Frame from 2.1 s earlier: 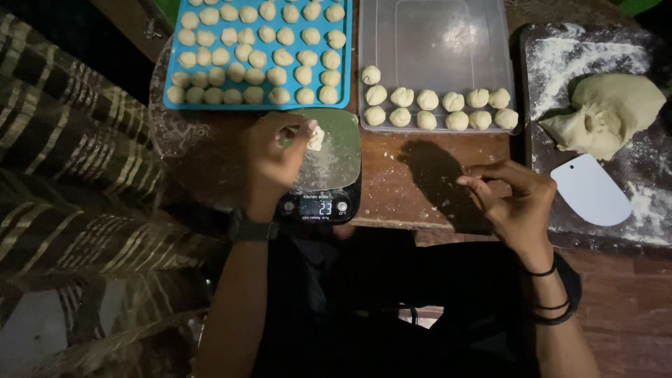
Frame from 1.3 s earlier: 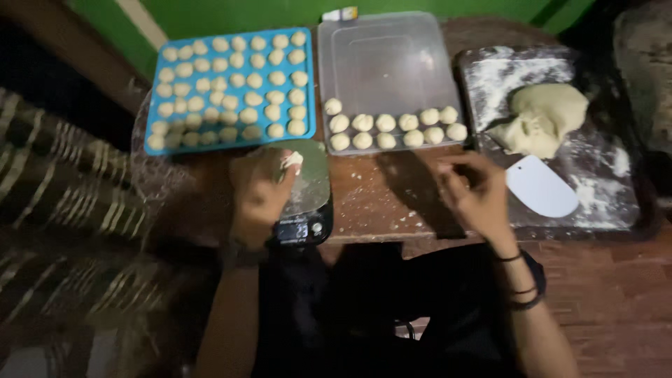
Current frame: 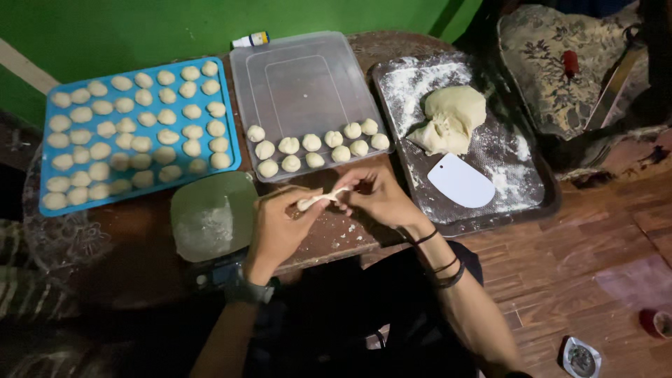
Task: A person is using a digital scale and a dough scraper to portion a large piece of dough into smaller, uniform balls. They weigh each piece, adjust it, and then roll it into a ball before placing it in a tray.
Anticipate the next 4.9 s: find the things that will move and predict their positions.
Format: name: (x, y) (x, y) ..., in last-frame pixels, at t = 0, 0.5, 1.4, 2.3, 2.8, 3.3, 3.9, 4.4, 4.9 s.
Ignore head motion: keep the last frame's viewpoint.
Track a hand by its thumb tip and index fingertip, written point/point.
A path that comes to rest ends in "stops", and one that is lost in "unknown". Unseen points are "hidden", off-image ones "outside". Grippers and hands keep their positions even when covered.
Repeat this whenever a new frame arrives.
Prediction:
small dough ball: (312, 202) (220, 188) (206, 217) (186, 225) (197, 213) (271, 194) (342, 214) hidden hidden
left hand: (327, 209)/(327, 198) (246, 194)/(237, 180) (198, 212)/(210, 191) (159, 187)/(159, 185) (151, 187)/(156, 190) (287, 195)/(293, 196) (335, 186)/(334, 158) (272, 206)/(322, 184) (279, 214)/(326, 188)
right hand: (339, 204)/(333, 198) (447, 124)/(445, 123) (439, 123)/(449, 113) (292, 192)/(294, 170) (218, 223)/(210, 210) (277, 218)/(286, 208) (363, 236)/(333, 164) (315, 220)/(315, 158) (279, 231)/(279, 170)

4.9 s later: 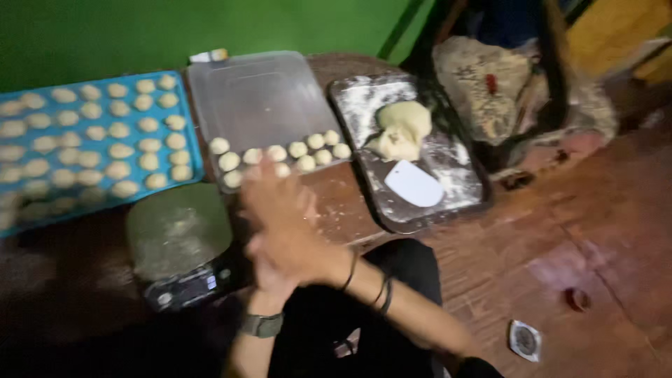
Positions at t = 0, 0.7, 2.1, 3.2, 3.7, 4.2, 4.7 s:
white plastic dough scraper: (414, 184) (414, 184) (414, 184) (414, 184) (409, 178) (412, 142) (385, 135)
left hand: (249, 217)/(294, 191) (213, 230)/(268, 186) (114, 227)/(136, 205) (97, 247)/(122, 236) (164, 225)/(143, 249) (292, 217)/(306, 216) (413, 243)/(401, 218)
right hand: (252, 232)/(249, 173) (246, 232)/(244, 166) (253, 161)/(241, 143) (249, 132)/(244, 118) (409, 201)/(423, 175) (416, 159)/(418, 136) (395, 146)/(388, 126)

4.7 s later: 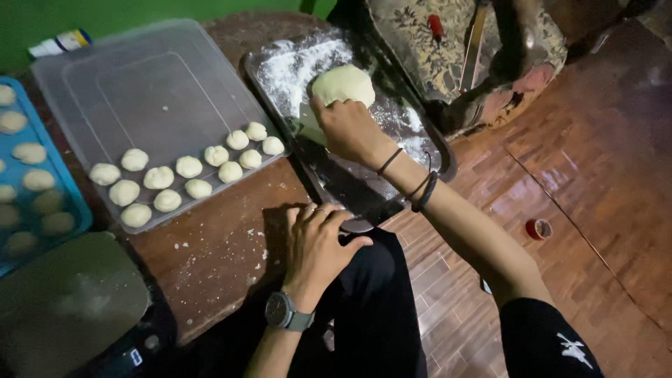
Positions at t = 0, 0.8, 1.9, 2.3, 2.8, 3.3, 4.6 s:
white plastic dough scraper: (313, 122) (343, 153) (380, 156) stops
small dough ball: hidden (334, 169) (338, 163) (347, 164) (345, 174) (308, 169) (266, 190)
left hand: (368, 249)/(350, 222) (365, 244)/(351, 226) (346, 176)/(340, 166) (353, 178)/(341, 161) (355, 195)/(344, 170) (320, 170)/(303, 161) (265, 195)/(263, 179)
right hand: (330, 131)/(317, 106) (362, 164)/(360, 163) (369, 185)/(350, 158) (360, 170)/(354, 158) (353, 179)/(352, 165) (331, 133)/(331, 115) (287, 200)/(277, 174)

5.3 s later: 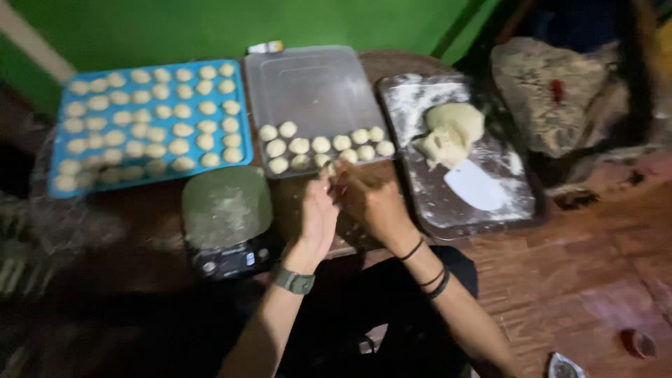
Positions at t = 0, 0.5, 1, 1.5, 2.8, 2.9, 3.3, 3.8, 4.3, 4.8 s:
small dough ball: (331, 171) (268, 193) (217, 196) (224, 203) (227, 205) (227, 204) (267, 201) (289, 214) (296, 220) (223, 203)
left hand: (328, 186)/(337, 179) (282, 203)/(274, 187) (218, 200)/(215, 191) (188, 188)/(192, 186) (239, 217)/(229, 193) (239, 215)/(233, 195) (273, 208)/(270, 198) (309, 227)/(300, 194) (300, 223)/(300, 209) (227, 204)/(224, 179)
right hand: (340, 198)/(336, 184) (288, 196)/(278, 188) (347, 179)/(344, 163) (359, 172)/(357, 163) (354, 172)/(354, 175) (351, 176)/(352, 178) (308, 205)/(306, 195) (300, 213)/(295, 213) (321, 226)/(315, 215) (341, 183)/(335, 182)

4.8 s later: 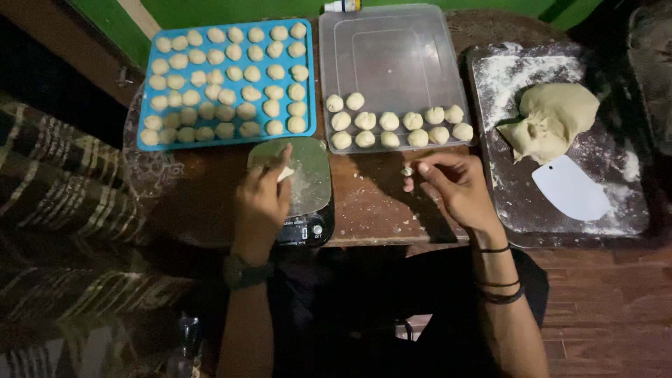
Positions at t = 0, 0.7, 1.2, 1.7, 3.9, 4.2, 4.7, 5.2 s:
small dough ball: (285, 173) (283, 176) (283, 176) (281, 177) hidden hidden hidden (271, 202)
left hand: (290, 177)/(289, 151) (251, 168)/(256, 162) (274, 176)/(259, 177) (291, 191)/(277, 183) (243, 184)/(285, 150) (272, 212)/(290, 169) (263, 176)/(294, 155) (212, 183)/(268, 147)
right hand: (412, 170)/(406, 168) (487, 144)/(495, 137) (554, 123)/(557, 122) (558, 136)/(553, 134) (259, 247)/(259, 179) (258, 241)/(259, 161) (270, 232)/(261, 157) (268, 229)/(252, 199)

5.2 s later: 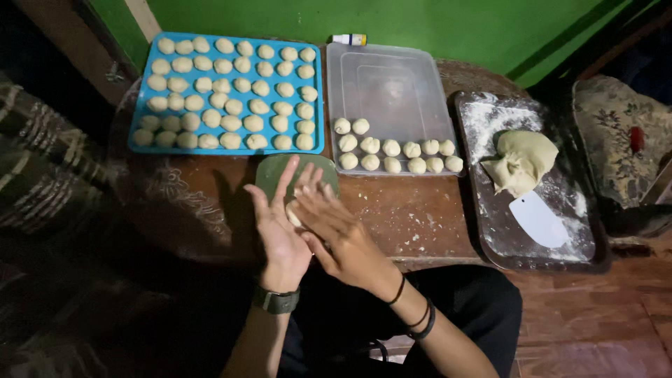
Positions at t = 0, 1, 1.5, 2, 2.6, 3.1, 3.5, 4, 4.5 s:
white plastic dough scraper: (539, 219) (539, 219) (539, 219) (536, 214) (520, 170) (508, 170) (508, 171) (539, 206) (558, 212)
small dough ball: (295, 215) (390, 127) stops
left hand: (244, 192)/(294, 160) (271, 190)/(297, 174) (268, 192)/(291, 178) (273, 210)/(279, 175) (341, 214)/(349, 219) (513, 277)/(509, 251) (506, 268)/(499, 254) (522, 259)/(506, 236) (524, 233)/(518, 227)
right hand: (302, 241)/(289, 210) (388, 133)/(383, 123) (418, 114)/(419, 101) (521, 230)/(546, 206) (538, 176)/(536, 170) (525, 183)/(510, 175) (525, 189)/(518, 187) (546, 222)/(541, 216) (559, 229)/(572, 196)

